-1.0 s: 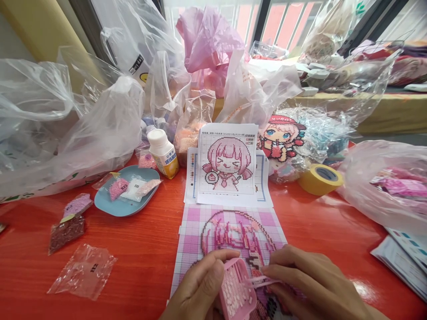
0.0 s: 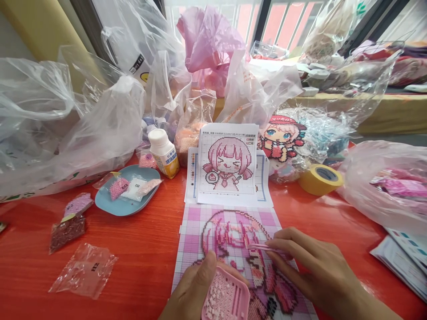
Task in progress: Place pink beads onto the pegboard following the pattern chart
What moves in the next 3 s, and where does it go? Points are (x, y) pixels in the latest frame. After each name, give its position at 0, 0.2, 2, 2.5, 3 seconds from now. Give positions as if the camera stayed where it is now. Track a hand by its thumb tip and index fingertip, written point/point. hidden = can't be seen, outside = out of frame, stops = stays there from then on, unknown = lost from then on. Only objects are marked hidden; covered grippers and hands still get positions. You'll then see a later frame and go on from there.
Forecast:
pink bead tweezers: (267, 247) (267, 248) (267, 277) (267, 246) (266, 247)
right hand: (276, 250)/(268, 249) (274, 251)/(268, 249) (282, 279)/(272, 274) (275, 250)/(269, 248) (273, 249)/(267, 249)

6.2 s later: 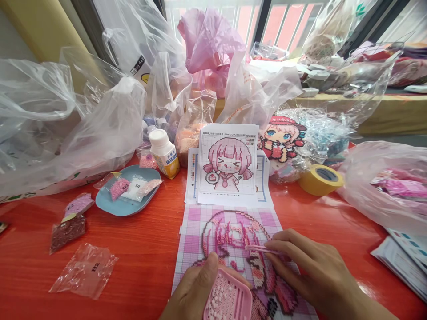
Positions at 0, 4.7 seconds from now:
pink bead tweezers: (267, 249) (275, 255)
right hand: (274, 253)/(267, 251) (291, 256)/(282, 253)

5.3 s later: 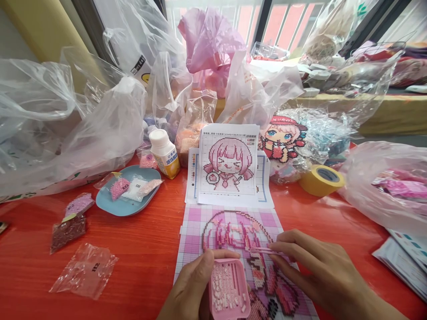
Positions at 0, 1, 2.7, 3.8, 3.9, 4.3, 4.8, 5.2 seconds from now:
pink bead tweezers: (268, 251) (270, 251) (272, 266) (268, 251) (268, 251) (273, 266) (267, 285) (268, 286)
left hand: (210, 250)/(233, 258) (218, 252)/(238, 257) unknown
right hand: (279, 254)/(272, 251) (284, 254)/(275, 250) (290, 265)/(281, 263) (279, 255)/(272, 250) (279, 254)/(272, 250) (288, 264)/(279, 260) (282, 282)/(272, 280) (284, 284)/(274, 282)

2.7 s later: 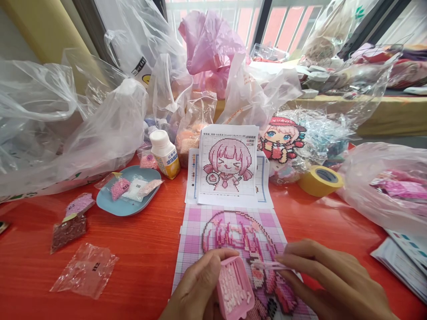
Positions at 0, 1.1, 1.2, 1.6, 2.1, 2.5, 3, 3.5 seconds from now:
pink bead tweezers: (272, 265) (267, 251) (267, 251) (272, 265) (266, 284) (267, 285) (267, 249) (266, 251)
right hand: (288, 264)/(280, 262) (278, 255)/(271, 250) (278, 254)/(271, 250) (287, 263)/(278, 260) (281, 281)/(271, 279) (283, 283)/(273, 281) (276, 253)/(270, 251) (275, 255)/(268, 252)

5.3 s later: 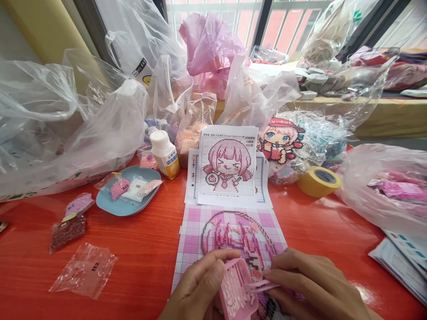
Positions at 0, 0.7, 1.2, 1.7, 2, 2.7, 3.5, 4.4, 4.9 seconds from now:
pink bead sorting tray: hidden hidden (235, 288) (219, 282) (220, 289) (218, 288) (216, 285) (236, 289) (232, 285)
pink bead tweezers: (264, 285) (264, 285) (269, 254) (266, 251) (266, 253) (266, 254) (265, 255) (269, 285) (267, 285)
right hand: (279, 284)/(269, 282) (278, 287)/(268, 281) (284, 256)/(276, 253) (276, 254)/(269, 252) (274, 256)/(268, 254) (274, 256)/(268, 255) (275, 257)/(269, 254) (286, 277)/(274, 283) (286, 277)/(273, 280)

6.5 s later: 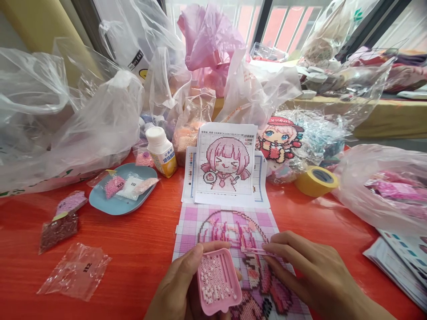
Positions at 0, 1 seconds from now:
pink bead sorting tray: (218, 281) (231, 288)
pink bead tweezers: (261, 252) (264, 288)
left hand: (204, 240)/(227, 248) (219, 256)/(236, 253)
right hand: (272, 256)/(266, 251) (279, 281)/(267, 281)

